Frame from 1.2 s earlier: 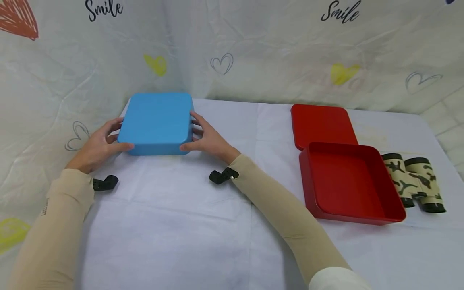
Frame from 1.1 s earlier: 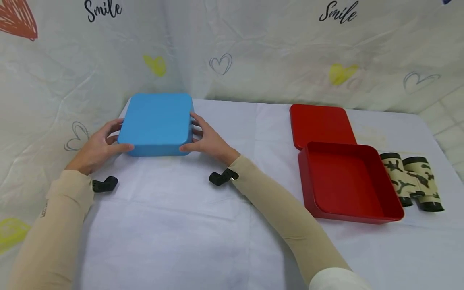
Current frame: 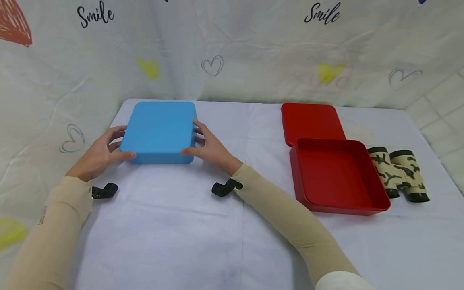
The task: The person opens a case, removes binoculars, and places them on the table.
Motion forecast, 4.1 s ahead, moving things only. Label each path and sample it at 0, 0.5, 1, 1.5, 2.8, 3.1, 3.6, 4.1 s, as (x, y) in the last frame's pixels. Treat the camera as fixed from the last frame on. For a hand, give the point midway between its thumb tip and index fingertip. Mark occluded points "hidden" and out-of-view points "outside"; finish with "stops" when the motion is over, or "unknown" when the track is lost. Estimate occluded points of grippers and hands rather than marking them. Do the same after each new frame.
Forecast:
blue case base: (159, 159) (164, 163) (167, 167) (171, 172) (177, 179) (178, 180) (179, 182) (180, 184)
blue case lid: (160, 127) (165, 131) (169, 135) (172, 138) (179, 145) (181, 146) (182, 147) (183, 149)
left hand: (136, 139) (141, 143) (144, 146) (148, 150) (153, 158) (154, 159) (156, 161) (157, 163)
right hand: (193, 134) (199, 140) (204, 145) (208, 150) (214, 157) (216, 158) (218, 160) unknown

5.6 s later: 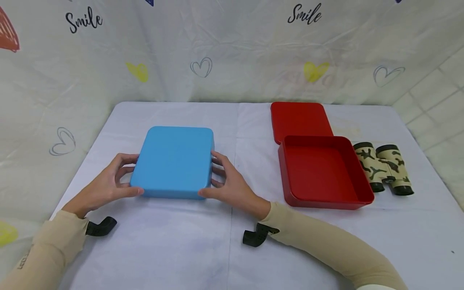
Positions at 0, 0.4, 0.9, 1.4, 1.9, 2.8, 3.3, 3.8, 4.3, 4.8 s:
left hand: (147, 174) (146, 177) (146, 180) (143, 160) (151, 142) (152, 149) (150, 154) stops
right hand: (210, 171) (211, 174) (212, 178) (214, 174) (216, 164) stops

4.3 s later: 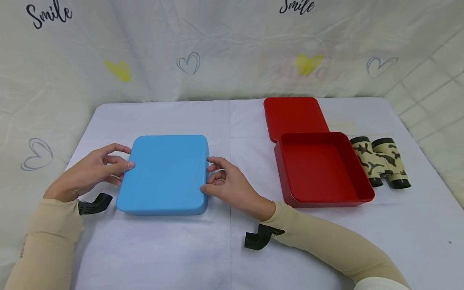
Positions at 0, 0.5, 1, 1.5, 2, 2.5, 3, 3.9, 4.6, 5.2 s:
blue case lid: (164, 172) (165, 171) (165, 171) (163, 171) (162, 169) (162, 165) (162, 158) (165, 143) (167, 134) (166, 121)
left hand: (137, 161) (137, 161) (137, 161) (135, 159) (133, 160) (131, 155) (130, 147) (132, 133) (133, 124) (132, 111)
right hand: (210, 173) (210, 172) (210, 172) (209, 171) (209, 167) (211, 162) (213, 153) (214, 138) (215, 130) (212, 117)

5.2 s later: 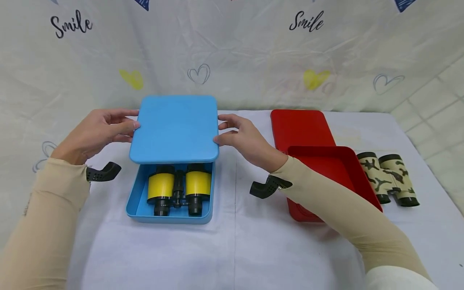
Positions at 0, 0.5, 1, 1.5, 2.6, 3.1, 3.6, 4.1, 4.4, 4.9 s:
blue case lid: (176, 129) (178, 119) (182, 116) (186, 114) (188, 121) (189, 125) (190, 128) stops
left hand: (144, 118) (147, 113) (155, 112) (158, 104) (155, 106) (156, 111) (160, 113) (164, 117) (163, 117) (155, 123)
right hand: (221, 126) (220, 117) (222, 115) (222, 115) (222, 110) (221, 112) (221, 117) stops

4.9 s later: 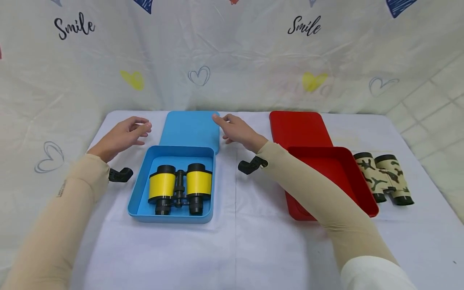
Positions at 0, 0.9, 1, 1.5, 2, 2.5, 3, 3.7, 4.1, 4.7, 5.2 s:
left hand: (156, 123) (162, 145) (162, 146) (158, 150) (156, 156) (154, 156) (152, 157) (148, 161) stops
right hand: (223, 121) (211, 135) (209, 138) (193, 157) (182, 172) (175, 182) (173, 191) (179, 195) stops

